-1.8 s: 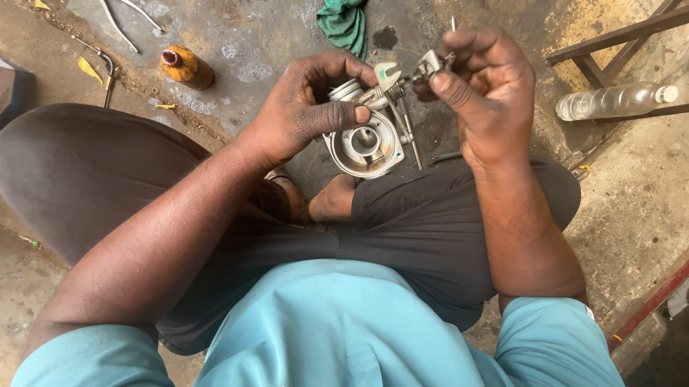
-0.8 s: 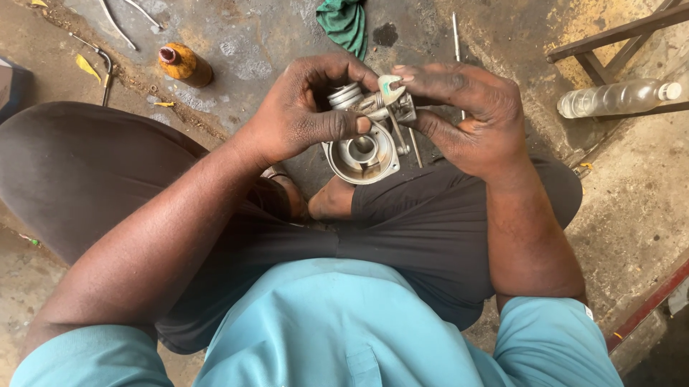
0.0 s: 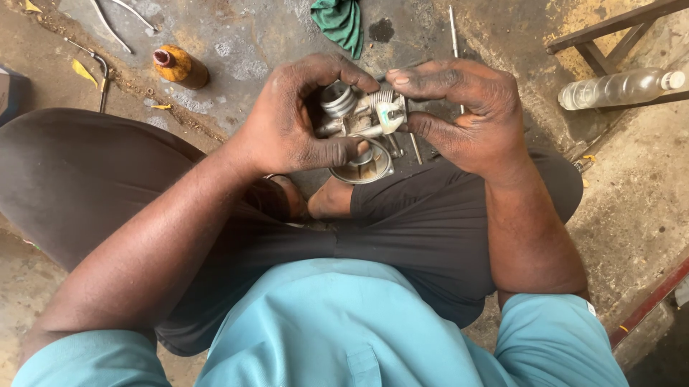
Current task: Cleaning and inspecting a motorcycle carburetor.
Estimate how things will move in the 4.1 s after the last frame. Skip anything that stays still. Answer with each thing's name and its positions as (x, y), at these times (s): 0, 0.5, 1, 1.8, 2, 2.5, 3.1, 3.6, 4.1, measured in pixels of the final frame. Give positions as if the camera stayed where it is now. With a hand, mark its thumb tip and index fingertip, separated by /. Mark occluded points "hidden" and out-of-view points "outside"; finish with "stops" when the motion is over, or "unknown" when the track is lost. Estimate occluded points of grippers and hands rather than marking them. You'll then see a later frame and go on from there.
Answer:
silver metal carburetor body: (357, 125) (362, 128) (394, 129) (327, 130) (315, 139) (298, 145) (306, 156) (303, 150) (299, 152)
small metal throttle cam: (403, 110) hidden hidden (417, 71) (357, 85) (312, 118) (320, 121) (315, 120) (306, 121)
left hand: (360, 153)/(369, 90) (365, 159)/(375, 85) (381, 163)/(394, 76) (330, 173)/(307, 116) (316, 164)/(294, 108) (289, 144)/(301, 115) (290, 141)/(297, 134) (305, 150)/(297, 126) (299, 141)/(293, 124)
right hand: (398, 123)/(403, 86) (398, 125)/(402, 90) (424, 115)/(424, 82) (430, 76)/(418, 55) (366, 88)/(353, 68) (323, 119)/(312, 106) (330, 117)/(317, 107) (325, 118)/(314, 109) (320, 130)/(316, 118)

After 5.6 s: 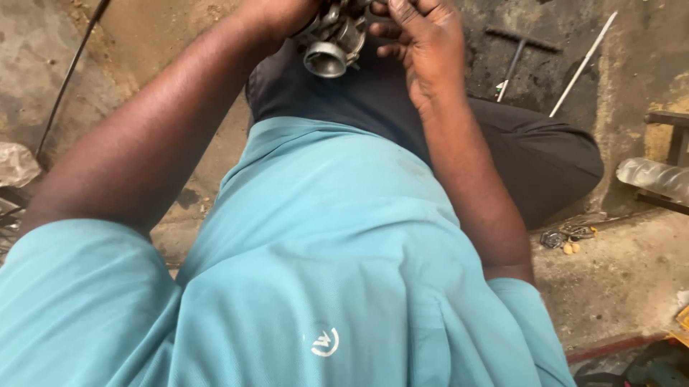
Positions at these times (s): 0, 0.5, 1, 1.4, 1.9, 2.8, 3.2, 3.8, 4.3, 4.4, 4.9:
silver metal carburetor body: hidden hidden (343, 41) (342, 48) (343, 48) (342, 48) (341, 48) (340, 50) (320, 38) stops
small metal throttle cam: hidden hidden (397, 6) (383, 10) (382, 14) (383, 19) (413, 12) (417, 18) stops
right hand: outside (421, 1)/(402, 1) (421, 7)/(414, 2) (383, 34)/(402, 20) (378, 38)/(399, 6) (370, 44)/(385, 5) (411, 26)/(419, 4) (435, 16)/outside (441, 12)/outside (442, 12)/(430, 1) (436, 12)/(425, 4)

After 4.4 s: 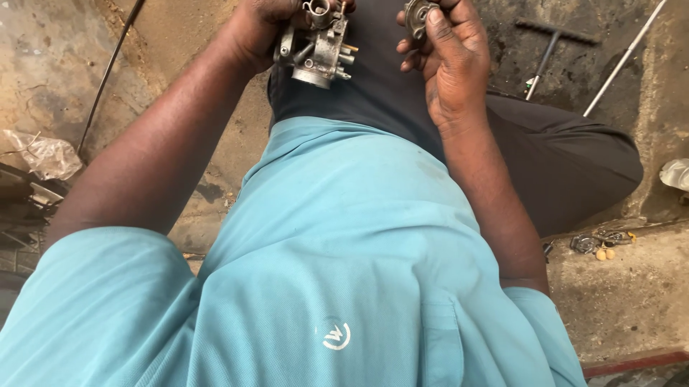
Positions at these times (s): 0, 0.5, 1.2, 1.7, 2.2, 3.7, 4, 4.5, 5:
silver metal carburetor body: (319, 45) (321, 40) (333, 55) stops
small metal throttle cam: (419, 17) (415, 16) (393, 23) (382, 24) (375, 23) (359, 29) (361, 27) (361, 26) (377, 16)
left hand: (311, 20)/outside outside/(324, 3) (340, 16)/(351, 11) (342, 17)/(353, 14) (346, 18)/(347, 19) (344, 20)/(347, 19) (345, 18)/(350, 19) (345, 21)/(349, 18) (346, 15)/(357, 16)
right hand: (437, 11)/(426, 1) (432, 12)/(421, 4) (400, 41)/(388, 5) (378, 51)/(390, 20) (383, 45)/(384, 12) (370, 24)/(367, 10) (373, 21)/(370, 7) (374, 31)/(374, 6) (393, 21)/(396, 7)

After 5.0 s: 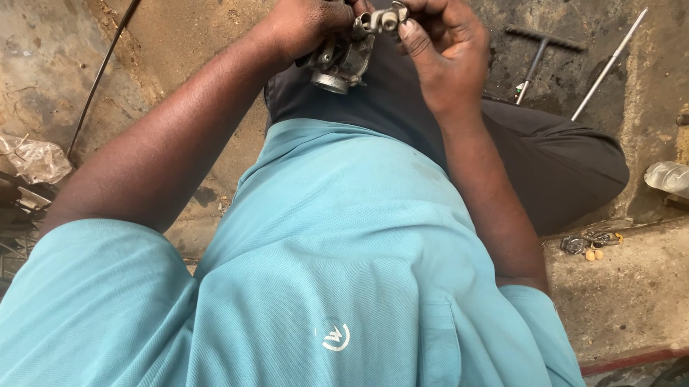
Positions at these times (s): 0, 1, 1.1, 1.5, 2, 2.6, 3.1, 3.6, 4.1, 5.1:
silver metal carburetor body: (340, 57) (341, 56) (340, 57) (338, 58) (340, 58) (341, 57) (341, 58) (344, 59) (351, 62) (353, 64)
small metal throttle cam: (386, 20) (378, 27) (378, 25) (380, 25) (377, 28) (377, 29) (375, 28) (379, 29) (384, 26) (385, 38)
left hand: (354, 18)/(365, 19) (354, 17)/(364, 16) (352, 15)/(363, 14) (350, 16)/(364, 12) (354, 18)/(361, 17) (355, 18)/(359, 19) (358, 19)/(363, 16) (359, 23)/(365, 19) (371, 29)/(373, 22) (380, 38)/(376, 24)
right hand: (402, 25)/(405, 12) (367, 51)/(387, 6) (369, 51)/(389, 9) (366, 52)/(390, 6) (363, 51)/(384, 5) (364, 52)/(385, 7) (367, 54)/(385, 11) (372, 54)/(386, 8) (385, 53)/(392, 13) (379, 63)/(387, 17)

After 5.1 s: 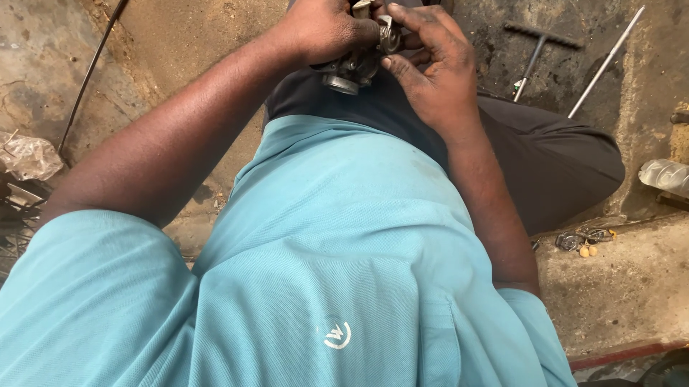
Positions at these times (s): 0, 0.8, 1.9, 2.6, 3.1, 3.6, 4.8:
silver metal carburetor body: (353, 59) (357, 58) (363, 55) (354, 34) hidden hidden (391, 50)
small metal throttle cam: (386, 33) (389, 33) (392, 36) (383, 6) hidden hidden (418, 41)
left hand: (380, 32)/(376, 18) (380, 17)/(372, 19) (394, 19)/(379, 16) outside unknown
right hand: (381, 58)/(389, 12) (379, 56)/(397, 14) (380, 57)/(403, 18) (397, 64)/(432, 10) (399, 69)/(412, 37) (401, 68)/(412, 38) (407, 63)/(422, 22)

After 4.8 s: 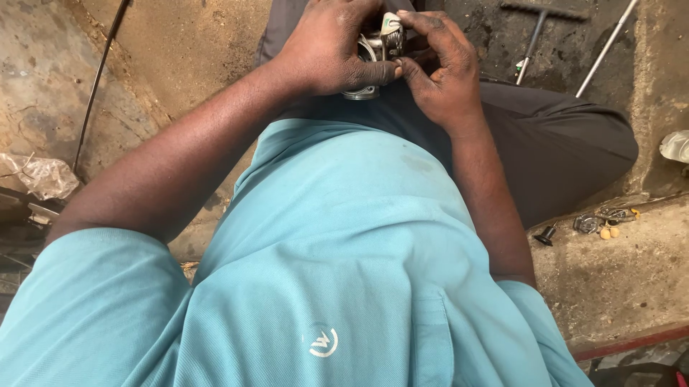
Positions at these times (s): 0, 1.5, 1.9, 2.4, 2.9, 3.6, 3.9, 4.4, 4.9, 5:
small metal throttle cam: (399, 39) (417, 36) (414, 43) (408, 40) (407, 42) (404, 36) (402, 46) stops
right hand: (392, 61)/(401, 20) (415, 57)/(427, 16) (414, 61)/(419, 29) (414, 57)/(406, 48) (407, 53)/(407, 46) (411, 42)/(398, 40) (411, 45)/(400, 38) (408, 55)/(401, 31) (407, 56)/(407, 25) (408, 54)/(405, 25)

